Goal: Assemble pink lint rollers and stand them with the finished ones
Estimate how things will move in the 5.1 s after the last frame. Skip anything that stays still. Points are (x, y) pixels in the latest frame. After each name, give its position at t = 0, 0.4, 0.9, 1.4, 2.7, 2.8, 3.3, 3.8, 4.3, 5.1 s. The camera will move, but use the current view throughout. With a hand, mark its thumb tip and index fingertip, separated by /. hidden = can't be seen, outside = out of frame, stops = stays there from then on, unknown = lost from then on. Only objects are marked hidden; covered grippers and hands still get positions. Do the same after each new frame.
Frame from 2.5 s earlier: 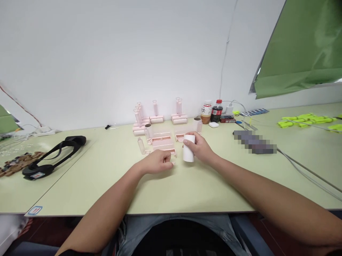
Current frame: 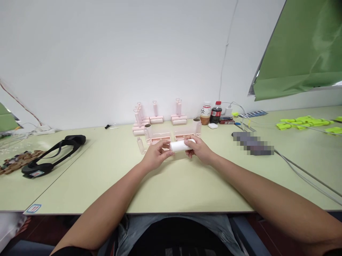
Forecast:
white lint paper roll: (181, 146) (181, 146) (184, 140) (185, 140) (184, 141) stops
pink round roll end plug: (170, 146) (170, 146) (173, 139) (175, 139) (174, 141) stops
left hand: (174, 153)/(171, 144) (174, 152)/(172, 143) (172, 151)/(165, 132) (175, 157)/(175, 138) (173, 153)/(173, 142) (172, 152)/(173, 144) (172, 152)/(171, 142) (171, 152)/(170, 138) stops
right hand: (183, 140)/(185, 142) (183, 140)/(186, 143) (188, 135)/(183, 138) stops

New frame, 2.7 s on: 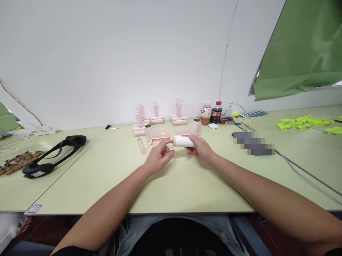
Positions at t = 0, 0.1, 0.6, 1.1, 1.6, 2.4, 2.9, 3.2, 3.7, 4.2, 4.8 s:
left hand: (173, 153)/(174, 142) (173, 152)/(173, 144) (173, 152)/(172, 142) (172, 152)/(171, 139) (172, 152)/(170, 137) (173, 153)/(171, 137) (172, 152)/(166, 133) (172, 153)/(173, 137) (172, 154)/(166, 132) (173, 155)/(162, 131) (173, 155)/(166, 132)

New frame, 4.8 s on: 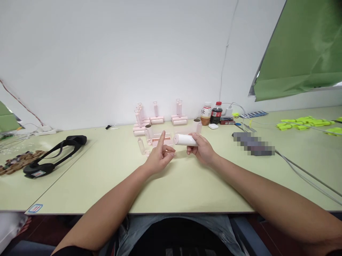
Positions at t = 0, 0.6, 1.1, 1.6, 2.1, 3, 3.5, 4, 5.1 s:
white lint paper roll: (185, 140) (185, 141) (185, 142) (183, 145) (177, 154) (176, 161) (179, 160) (179, 160) (181, 153)
pink roller housing: hidden (170, 154) (168, 156) (162, 156) (164, 154) (170, 154) (172, 150) (175, 154) (175, 155)
pink round roll end plug: (175, 139) (175, 141) (175, 142) (173, 148) (168, 161) hidden hidden hidden hidden
left hand: (173, 155)/(166, 132) (168, 153)/(171, 149) (164, 158)/(163, 157) (170, 156)/(165, 158) (167, 142)/(168, 148) (172, 145)/(172, 147) (177, 154)/(172, 144) (181, 162)/(176, 151) (181, 157)/(173, 155)
right hand: (191, 134)/(188, 137) (190, 135)/(188, 137) (190, 135)/(188, 138) (187, 138)/(187, 137) (179, 148)/(180, 143) (176, 154)/(175, 144) (183, 152)/(171, 152) unknown

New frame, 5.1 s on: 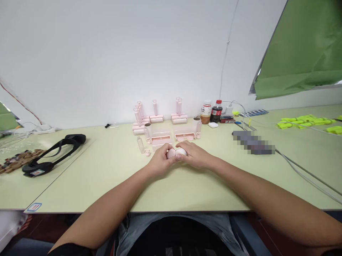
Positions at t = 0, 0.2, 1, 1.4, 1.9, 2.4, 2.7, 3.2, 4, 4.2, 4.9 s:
left hand: (180, 156)/(173, 154) (178, 152)/(171, 152) (179, 154)/(176, 153) (179, 154)/(174, 153) (178, 153)/(172, 153) (177, 153)/(172, 153) (177, 152)/(171, 153) (175, 151)/(171, 151) (174, 147)/(171, 154) stops
right hand: (175, 155)/(175, 150) (176, 155)/(177, 151) (174, 157)/(180, 155) (174, 157)/(180, 156) (174, 157)/(181, 156) (174, 157)/(180, 155) (174, 156)/(181, 155) (174, 154)/(180, 153) (173, 160)/(177, 157) stops

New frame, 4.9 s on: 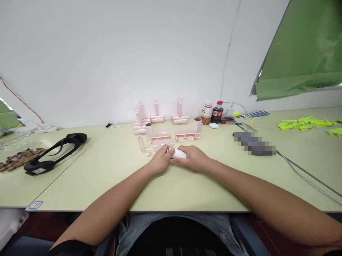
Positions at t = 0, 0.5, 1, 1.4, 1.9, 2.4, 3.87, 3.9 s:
white lint paper roll: (180, 154) (180, 148) (189, 142) (190, 144) (188, 147) (185, 151) hidden hidden
pink roller housing: (177, 159) (178, 155) (183, 144) (184, 146) (183, 150) (180, 155) (191, 165) (195, 169)
clear roller handle: (142, 144) (151, 146) (160, 149) (169, 150) (173, 152) (171, 155) (183, 141) (182, 143)
pink handle cap with loop: (148, 152) (148, 152) (148, 152) hidden hidden hidden (161, 143) (162, 143)
left hand: (174, 148)/(172, 154) (148, 135)/(141, 127) (143, 139)/(141, 140) (171, 152)/(171, 151) (177, 155)/(178, 149) (175, 158)/(174, 158) (162, 138)/(159, 146) (162, 138)/(159, 146)
right hand: (173, 160)/(179, 158) (176, 152)/(180, 153) (183, 141)/(183, 139) (184, 143)/(182, 141) (182, 148)/(180, 142) (178, 151)/(178, 145) (182, 152)/(188, 147) (182, 154)/(187, 147)

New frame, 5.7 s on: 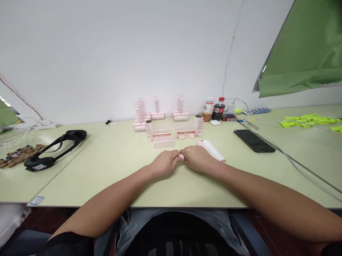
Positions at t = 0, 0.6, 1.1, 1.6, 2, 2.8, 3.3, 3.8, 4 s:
white lint paper roll: (212, 150) (206, 146) (210, 151) hidden hidden (170, 135) stops
pink roller housing: (208, 153) (207, 155) (206, 156) (210, 163) (202, 160) (176, 136) stops
clear roller handle: hidden (185, 156) (189, 156) (186, 155) (190, 141) (190, 133) stops
pink handle cap with loop: (181, 157) (180, 156) (176, 156) (174, 153) (184, 135) (205, 129) stops
left hand: (182, 157)/(178, 163) (181, 156)/(177, 162) (180, 156)/(173, 162) (178, 153)/(172, 159) (163, 144)/(163, 136) (163, 136)/(162, 138) stops
right hand: (184, 157)/(185, 160) (179, 161)/(176, 153) (213, 126)/(223, 123) (183, 158)/(179, 150) (186, 143)/(190, 144) (194, 130)/(193, 129) stops

